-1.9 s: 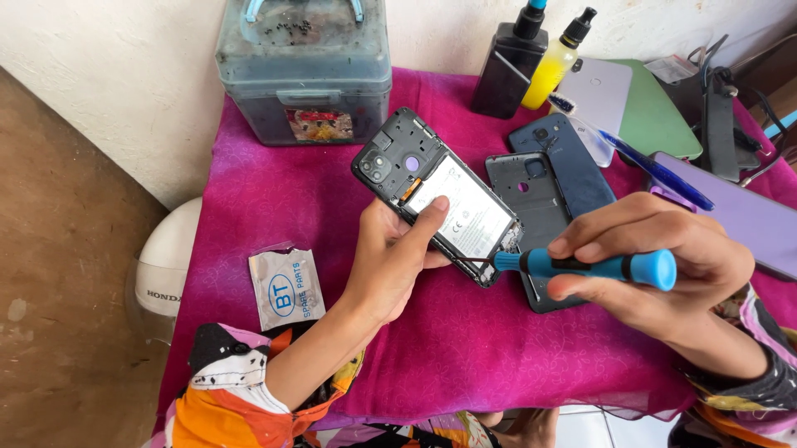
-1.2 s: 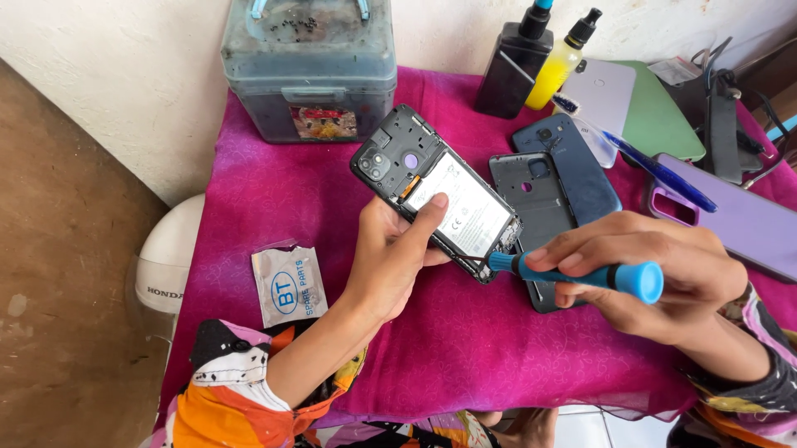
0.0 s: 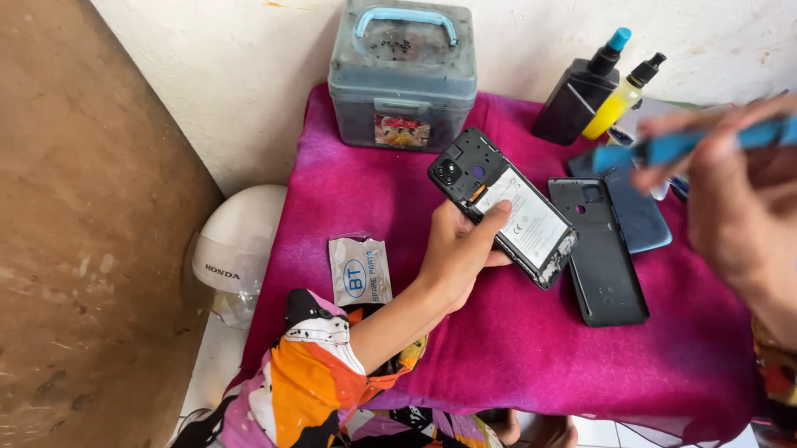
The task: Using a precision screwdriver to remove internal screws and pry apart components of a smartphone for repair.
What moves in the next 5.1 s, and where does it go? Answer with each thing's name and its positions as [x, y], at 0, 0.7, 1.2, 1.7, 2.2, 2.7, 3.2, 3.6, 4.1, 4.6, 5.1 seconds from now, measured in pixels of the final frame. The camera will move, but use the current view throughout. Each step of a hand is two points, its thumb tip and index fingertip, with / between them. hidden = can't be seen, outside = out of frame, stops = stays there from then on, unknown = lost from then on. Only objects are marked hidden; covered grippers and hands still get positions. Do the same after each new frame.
opened black smartphone with white battery: [503, 208] [509, 216] [510, 217] [511, 219] [511, 219] [501, 224] [504, 244] [526, 263] [560, 269] stops
blue and black precision screwdriver: [673, 147] outside outside [450, 1] [446, 4] [477, 2] [581, 53] [656, 164] [665, 177] [660, 182] [674, 181]
left hand: [508, 205]/[503, 202] [512, 209]/[508, 205] [514, 211]/[513, 208] [515, 213]/[514, 209] [516, 214]/[514, 208] [508, 217]/[492, 204] [489, 200]/[471, 197] [515, 211]/[466, 186] [537, 202]/[530, 185] [536, 207]/[538, 204] [534, 208]/[536, 205]
right hand: [723, 136]/[708, 130] outside outside outside outside outside [618, 35]/[621, 33] [695, 150]/[695, 147] [707, 169]/[712, 160] [697, 178]/[707, 167] [716, 175]/[718, 167]

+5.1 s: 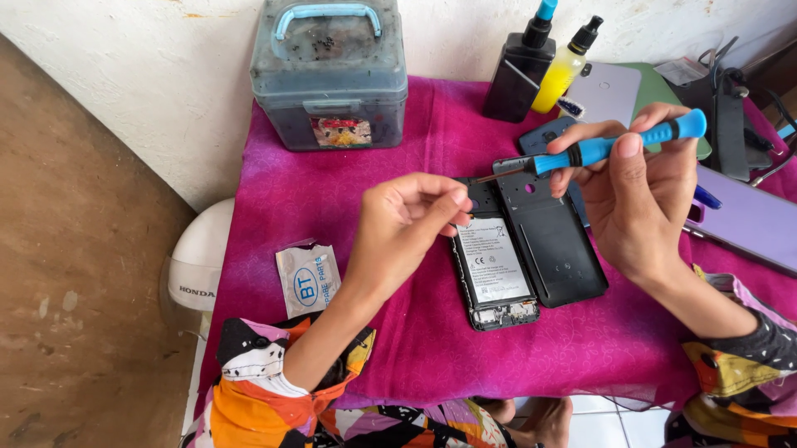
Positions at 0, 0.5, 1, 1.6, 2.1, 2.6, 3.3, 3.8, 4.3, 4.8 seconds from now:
blue and black precision screwdriver: [593, 151] [607, 144] [602, 146] [655, 167] [646, 165] [679, 184] [656, 205] [642, 226] [646, 224] [649, 189]
tiny black screw: hidden hidden hidden hidden [519, 217] [515, 227] [513, 231] [507, 228] [505, 224] hidden
left hand: [462, 195]/[466, 191] [336, 40]/[336, 42] [333, 29]/[329, 33] [534, 250]/[546, 221] [525, 230]/[531, 233] [514, 238]/[512, 234] [509, 240]/[502, 237] [505, 238]/[501, 237] [504, 236]/[505, 223] [449, 209]/[438, 240]
right hand: [630, 139]/[633, 130] [643, 133]/[646, 125] [640, 137]/[646, 128] [708, 139]/[701, 137] [702, 137]/[692, 136] [759, 162]/[742, 152] [720, 204]/[720, 188] [687, 238]/[701, 220] [689, 239]/[702, 217] [696, 189]/[701, 171]

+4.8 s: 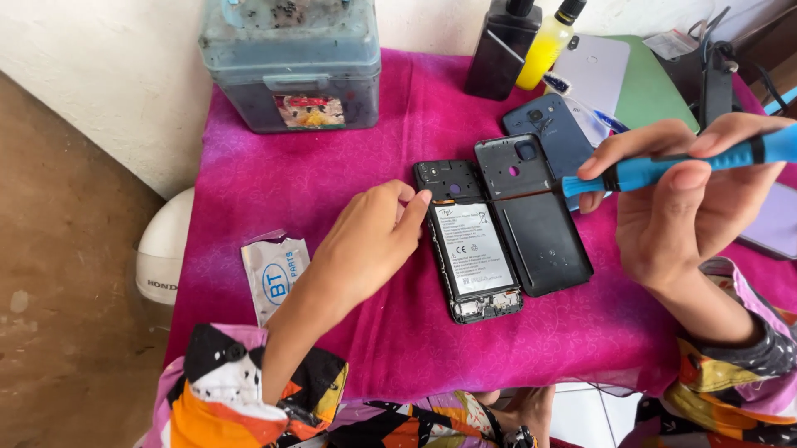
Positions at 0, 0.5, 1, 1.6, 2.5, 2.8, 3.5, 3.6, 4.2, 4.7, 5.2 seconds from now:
opened black smartphone with white battery: [467, 240] [468, 241] [447, 233] [461, 190] [463, 196] [470, 194] [470, 196] [470, 196] [471, 198] stops
blue and black precision screwdriver: [641, 172] [631, 165] [641, 151] [610, 150] [581, 191] [587, 197] [585, 208] [585, 208] [583, 224] [590, 218] [579, 236]
tiny black screw: hidden hidden hidden [466, 176] [456, 228] [461, 227] [461, 230] [461, 230] [459, 232] hidden hidden
left hand: [427, 195]/[417, 227] [444, 207]/[424, 201] [423, 197]/[436, 187] [422, 167]/[420, 154] [468, 246]/[435, 177] [474, 249]/[442, 168] [479, 246]/[445, 154] [478, 246]/[445, 154] [478, 247]/[445, 161] [482, 246]/[450, 165] [483, 247]/[452, 168]
right hand: [694, 171]/[699, 151] [680, 151]/[681, 139] [704, 119]/[691, 115] [617, 159]/[633, 116] [592, 196]/[600, 169] [594, 207]/[606, 183] [587, 223]/[605, 192] [587, 223]/[605, 192] [580, 245]/[606, 212] [545, 239]/[568, 219] [576, 249]/[557, 224]

